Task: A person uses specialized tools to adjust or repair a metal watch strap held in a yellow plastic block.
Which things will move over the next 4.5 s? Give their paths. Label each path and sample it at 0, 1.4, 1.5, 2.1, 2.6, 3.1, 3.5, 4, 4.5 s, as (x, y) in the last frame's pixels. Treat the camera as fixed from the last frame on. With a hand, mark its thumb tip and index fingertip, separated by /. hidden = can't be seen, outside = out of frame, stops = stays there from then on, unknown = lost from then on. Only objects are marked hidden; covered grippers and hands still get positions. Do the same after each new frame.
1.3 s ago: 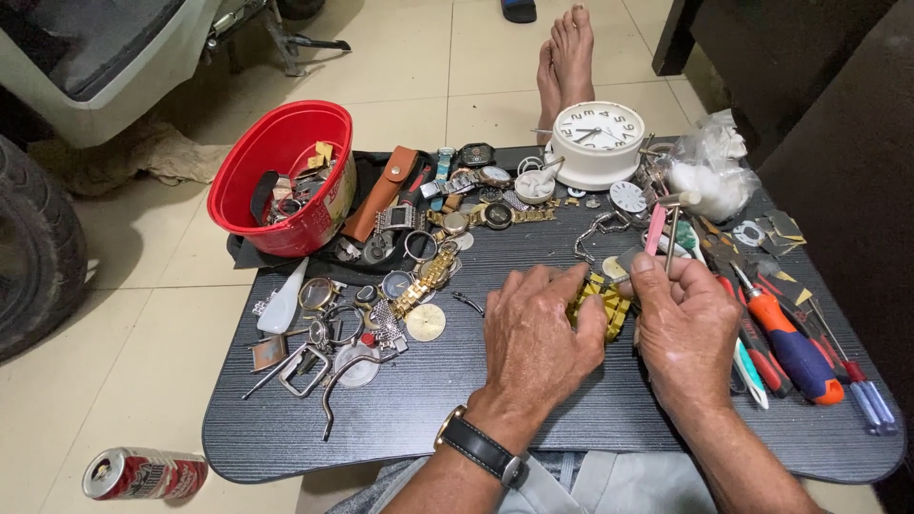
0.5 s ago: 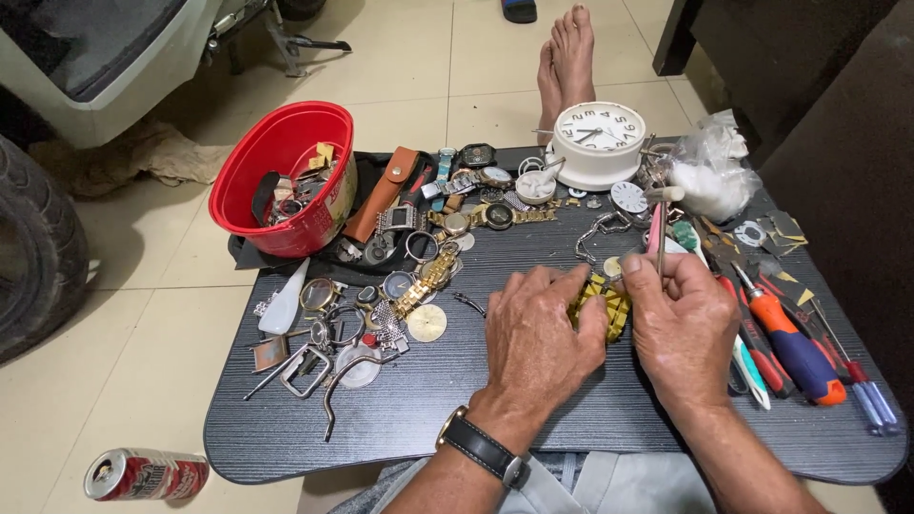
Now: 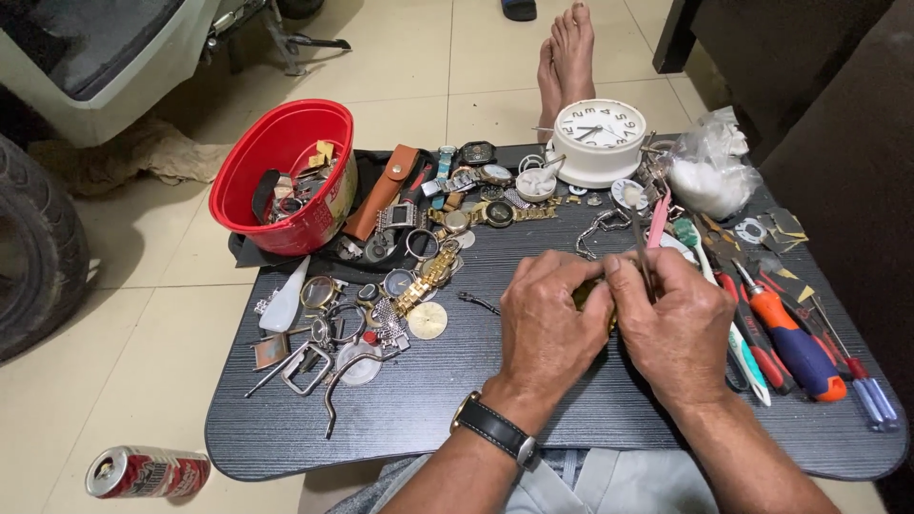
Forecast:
small metal watchmaker's hammer: (640, 246) (642, 269) (665, 251) (642, 269) (652, 264) (637, 265) (637, 272) (645, 259) (662, 255)
right hand: (614, 258)/(622, 265) (666, 308)/(661, 301) (682, 294)/(683, 280) (664, 309)/(661, 303) (669, 301)/(675, 312) (650, 301)/(645, 308) (654, 308)/(653, 309) (663, 297)/(657, 301) (673, 293)/(668, 302)

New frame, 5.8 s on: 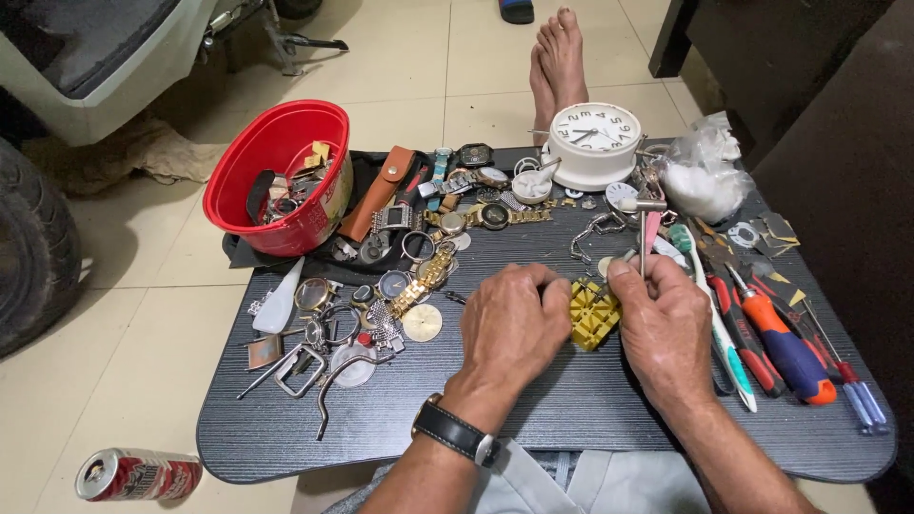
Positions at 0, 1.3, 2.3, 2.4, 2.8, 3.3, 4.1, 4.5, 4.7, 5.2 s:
small metal watchmaker's hammer: (643, 243) (626, 253) (629, 254) (628, 254) (635, 250) (681, 243) stops
yellow plastic strap-holder block: (591, 313) (597, 328) (597, 328) (597, 328) (597, 328) (606, 319) stops
dark metal watch strap: (457, 297) (598, 277) (598, 275) (597, 275) (581, 275) (576, 294) stops
thin steel pin punch: hidden (610, 276) hidden hidden hidden (626, 285) stops
left hand: (555, 289)/(561, 289) (581, 284)/(598, 280) (582, 279)/(590, 290) (584, 278)/(587, 290) (584, 284)/(594, 274) (593, 295)/(594, 290) stops
right hand: (620, 264)/(614, 277) (601, 304)/(607, 259) (602, 285)/(613, 276) (599, 286)/(612, 275) (610, 281)/(618, 268) (648, 261)/(645, 257) (650, 251)/(657, 263) stops

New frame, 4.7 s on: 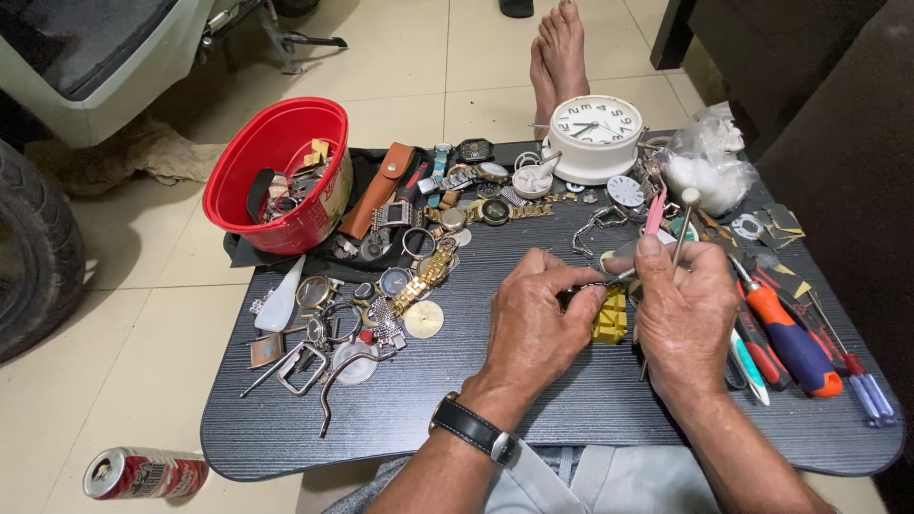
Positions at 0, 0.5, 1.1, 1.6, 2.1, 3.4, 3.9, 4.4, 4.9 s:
small metal watchmaker's hammer: (683, 236) (680, 236) (682, 235) (664, 237) (640, 243) (685, 266) (676, 269) (678, 269) (646, 264)
thin steel pin punch: (624, 274) (624, 274) (624, 274) (610, 281) hidden (616, 272) (617, 277) (613, 272) (589, 263)
left hand: (594, 294)/(598, 287) (594, 295)/(597, 286) (594, 296)/(597, 287) (594, 295)/(599, 286) (593, 296)/(603, 287) (606, 288)/(605, 284) (607, 291)/(606, 289) (598, 290)/(599, 285) (586, 282)/(583, 274)
right hand: (648, 244)/(659, 257) (646, 245)/(658, 257) (647, 243)/(658, 257) (628, 250)/(655, 258) (619, 252)/(637, 262) (698, 304)/(695, 292) (700, 311)/(690, 309) (690, 306)/(671, 310) (625, 297)/(625, 289)

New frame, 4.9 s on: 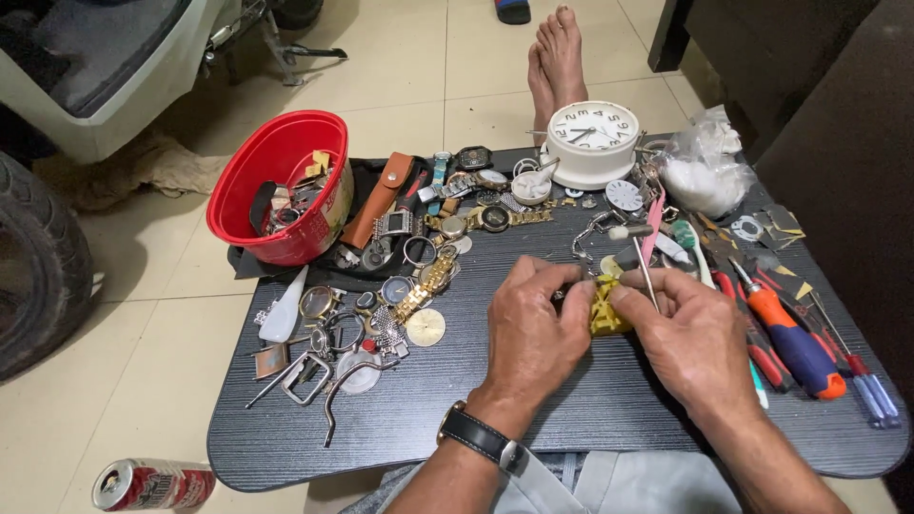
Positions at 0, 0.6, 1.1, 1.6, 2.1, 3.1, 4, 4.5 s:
small metal watchmaker's hammer: (644, 268) (639, 262) (653, 255) (665, 253) (689, 248) (672, 249) (650, 247) (667, 247)
thin steel pin punch: (587, 268) (562, 247) (585, 254) (608, 262) (631, 270) (629, 265) (633, 261) (643, 258)
left hand: (584, 287)/(582, 279) (580, 277)/(577, 274) (603, 298)/(609, 292) (595, 280)/(608, 275) (597, 286)/(597, 276) (596, 287)/(597, 278) (596, 286)/(602, 275) (599, 284)/(604, 273)
right hand: (623, 301)/(623, 293) (615, 281)/(598, 288) (615, 282)/(610, 280) (619, 295)/(625, 277) (652, 263)/(644, 264) (632, 267)/(631, 274) (619, 262)/(622, 262) (630, 264)/(630, 264)

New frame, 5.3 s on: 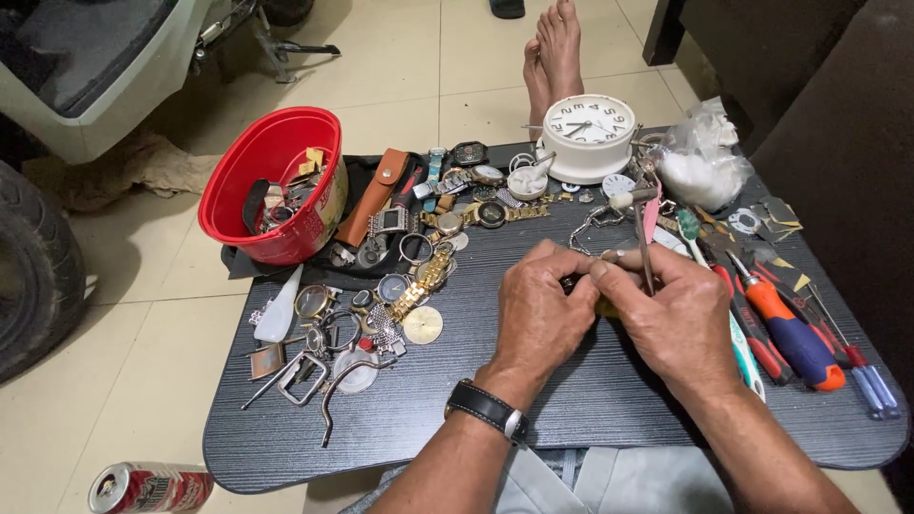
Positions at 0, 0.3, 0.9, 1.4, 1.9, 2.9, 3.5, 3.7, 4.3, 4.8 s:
small metal watchmaker's hammer: (643, 240) (644, 245) (657, 241) (692, 232) (687, 229) (678, 236) (673, 235) (689, 217) (647, 237) (632, 231)
yellow plastic strap-holder block: (607, 297) (608, 298) (614, 294) (623, 292) (622, 290) (626, 289) (625, 291) stops
right hand: (596, 272)/(607, 268) (608, 264)/(614, 254) (636, 267)/(624, 252) (697, 275)/(699, 240) (694, 272)/(703, 239) (695, 284)/(692, 254) (693, 279)/(690, 250) (704, 269)/(712, 232) (625, 270)/(641, 241) (614, 261)/(611, 272)

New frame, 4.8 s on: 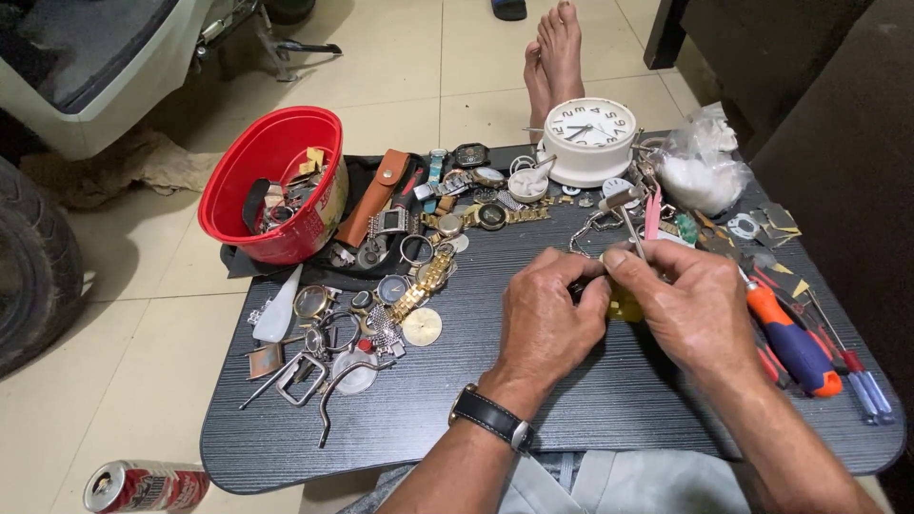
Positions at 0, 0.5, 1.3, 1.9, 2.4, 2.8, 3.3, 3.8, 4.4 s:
small metal watchmaker's hammer: (633, 234) (635, 228) (656, 217) (663, 226) (675, 224) (660, 224) (641, 226) (659, 226) (636, 242)
right hand: (615, 264)/(612, 275) (616, 256)/(611, 271) (627, 247)/(620, 247) (630, 248)/(625, 246) (644, 254)/(631, 247) (631, 243)/(623, 253) (616, 248)/(609, 252) (623, 259)/(619, 238) (627, 289)/(607, 244)

